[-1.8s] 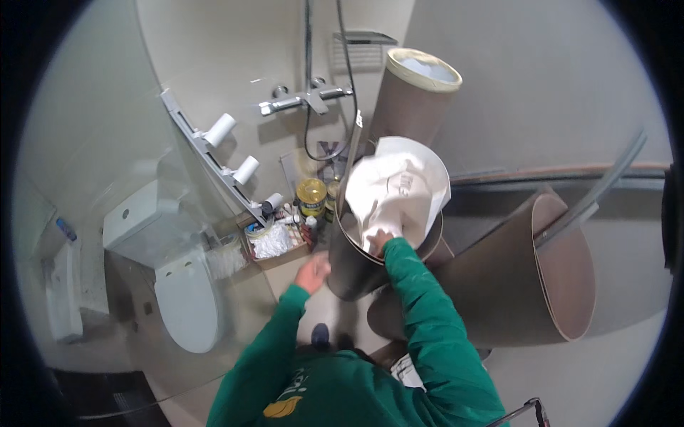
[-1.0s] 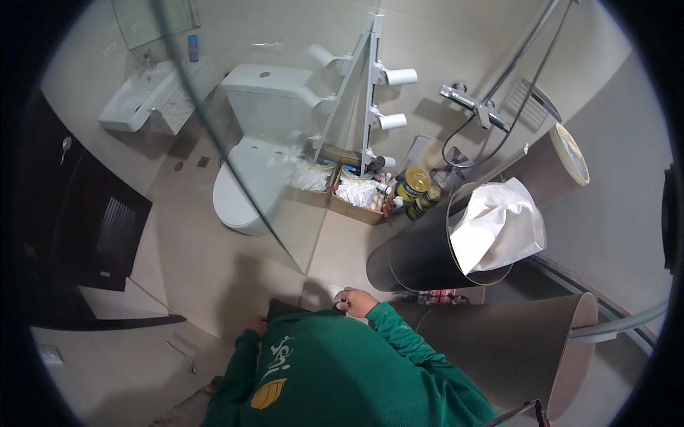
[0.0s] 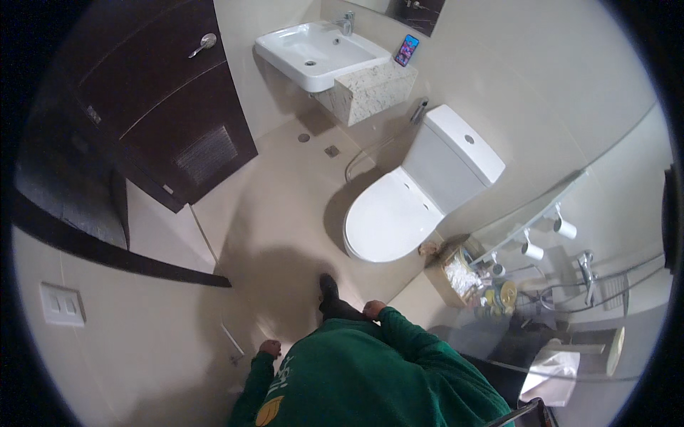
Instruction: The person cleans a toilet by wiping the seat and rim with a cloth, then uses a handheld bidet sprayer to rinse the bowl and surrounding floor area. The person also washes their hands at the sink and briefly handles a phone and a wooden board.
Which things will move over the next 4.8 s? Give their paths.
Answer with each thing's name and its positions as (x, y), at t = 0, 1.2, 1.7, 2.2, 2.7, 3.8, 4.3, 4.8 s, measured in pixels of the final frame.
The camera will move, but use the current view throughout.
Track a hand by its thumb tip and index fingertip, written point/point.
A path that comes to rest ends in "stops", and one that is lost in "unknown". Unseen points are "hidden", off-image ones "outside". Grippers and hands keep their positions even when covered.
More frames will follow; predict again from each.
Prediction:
left hand: (281, 345)/(281, 349) (227, 252)/(225, 252) (230, 159)/(236, 158) (237, 153)/(237, 151) (309, 117)/(309, 121) (343, 97)/(343, 90) (359, 90)/(357, 89) (373, 207)/(377, 205)
right hand: (364, 315)/(366, 315) (318, 187)/(320, 188) (441, 147)/(455, 144) (458, 156)/(466, 160) (459, 143)/(466, 148) (393, 144)/(397, 144) (316, 206)/(316, 206) (372, 281)/(371, 284)

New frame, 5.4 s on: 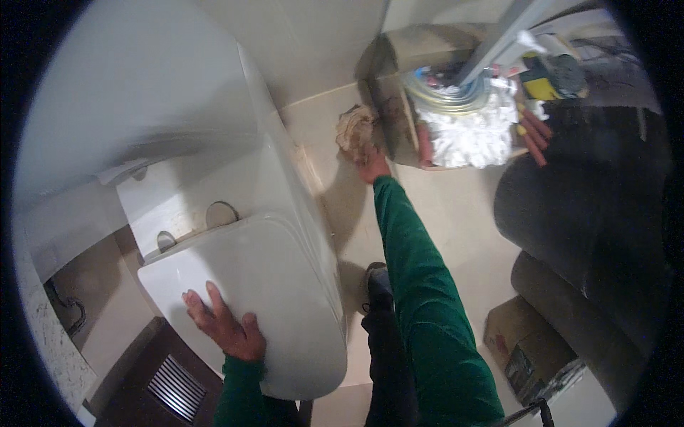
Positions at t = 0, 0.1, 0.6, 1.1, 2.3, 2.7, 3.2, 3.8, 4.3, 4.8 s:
beige cloth: (356, 129) (353, 125) (371, 238) (140, 406) (242, 312) (428, 397) (255, 407) (260, 357) (227, 398) outside
white toilet lid: (256, 304) (256, 304) (256, 304) (256, 304) (290, 295) (202, 403) hidden hidden (77, 369) (184, 412)
left hand: (251, 312)/(208, 288) (249, 316)/(204, 291) (251, 316)/(206, 288) (251, 353)/(226, 332) (277, 376)/(280, 376) outside unknown
right hand: (356, 160)/(366, 139) (346, 147)/(353, 131) (374, 251)/(379, 243) (294, 305)/(277, 295) (350, 275)/(352, 252) (457, 334)/(460, 322) (298, 378)/(293, 363) (332, 306)/(331, 279) (260, 362)/(263, 340) (431, 420)/(444, 401)

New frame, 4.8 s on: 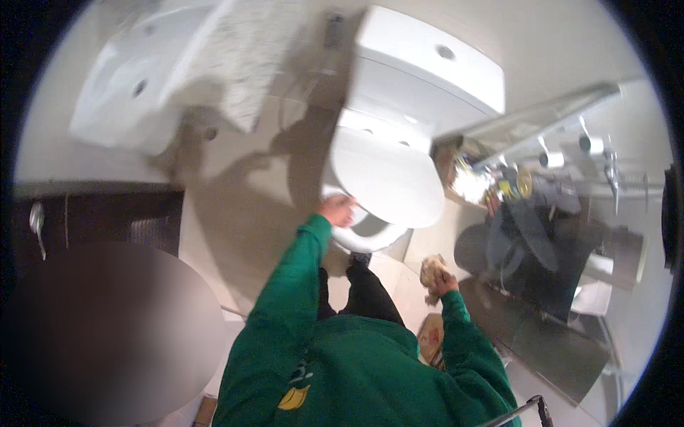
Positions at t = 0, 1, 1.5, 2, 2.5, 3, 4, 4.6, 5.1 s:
beige cloth: (433, 274) (240, 243) (331, 273) (218, 219) (146, 326) (167, 402) outside hidden hidden
left hand: (354, 200)/(354, 208) (236, 349)/(237, 353) (209, 287)/(212, 289) (208, 322)/(210, 323) (223, 355)/(227, 353) (226, 362)/(232, 358) (224, 394)/(224, 387) outside outside
right hand: (435, 276)/(439, 272) (232, 240)/(234, 229) (325, 272)/(338, 261) (219, 210)/(218, 205) (139, 329)/(139, 326) (161, 410)/(161, 407) outside outside (224, 397)/(226, 395)

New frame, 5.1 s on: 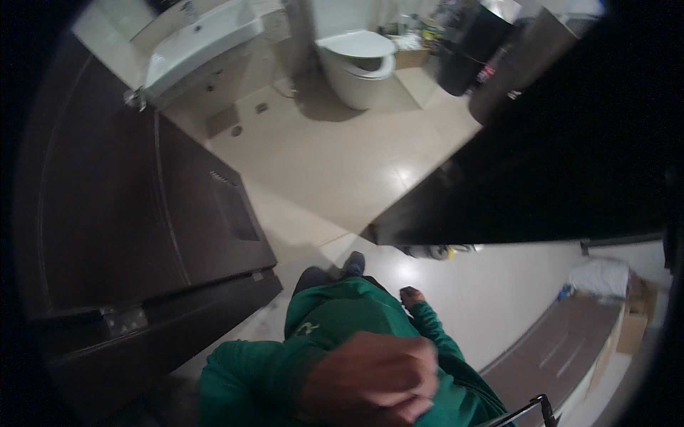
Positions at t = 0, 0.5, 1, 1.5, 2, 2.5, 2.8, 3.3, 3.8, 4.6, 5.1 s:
white toilet lid: (358, 44) (358, 44) (358, 44) (358, 44) (358, 44) (359, 56) (368, 32) (347, 6) stops
white toilet seat: (369, 68) (369, 68) (369, 68) hidden hidden hidden hidden (349, 2) (340, 11) stops
left hand: (412, 410)/(420, 395) (338, 48)/(358, 26) outside (332, 46)/(334, 47) (327, 12)/(327, 9) outside (337, 6)/outside (361, 33)/(353, 33) (344, 98)/(339, 102) (349, 118)/(347, 124) (357, 185)/(357, 189)
right hand: (400, 292)/(400, 293) (369, 204)/(369, 205) (389, 156)/(387, 160) (397, 113)/(395, 117) (390, 79)/(391, 81) (382, 77)/(390, 86) (386, 46)/(391, 57) (374, 1)/(371, 8) (372, 5)/(372, 10) (418, 80)/(421, 83) (390, 82)/(395, 86)

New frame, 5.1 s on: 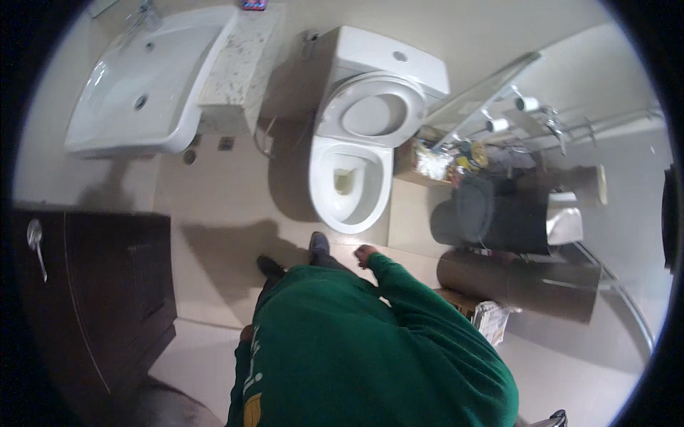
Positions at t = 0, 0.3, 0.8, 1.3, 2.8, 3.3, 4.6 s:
left hand: (255, 327)/(254, 327) (226, 327)/(226, 328) (233, 320)/(235, 318) (251, 349)/(252, 348) outside/(270, 425) outside outside
right hand: (351, 252)/(355, 257) (313, 257)/(320, 257) (315, 233)/(322, 238) (224, 240)/(224, 235) outside outside outside

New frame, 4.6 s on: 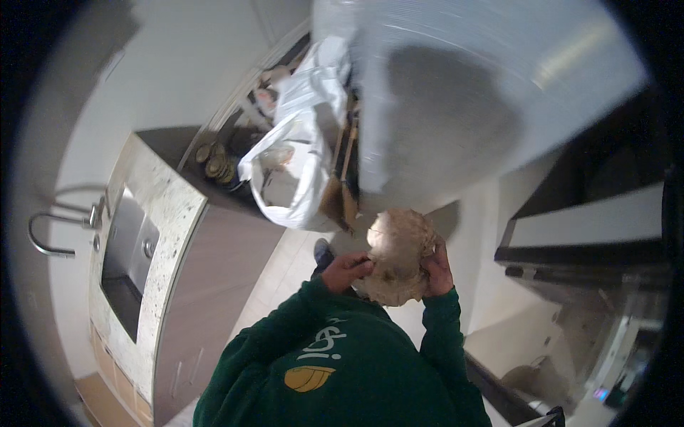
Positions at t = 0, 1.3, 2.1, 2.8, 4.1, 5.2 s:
beige cloth: (398, 256) (534, 364) (519, 408) (524, 402) (514, 408) (520, 423)
left hand: (369, 267)/(376, 266) (544, 299)/(541, 298) (557, 352)/(556, 350) (540, 385)/(543, 379) stops
right hand: (419, 260)/(418, 232) (534, 368)/(530, 366) (519, 411)/(512, 413) (525, 402)/(524, 402) (513, 412)/(510, 411) (520, 423)/(517, 426)

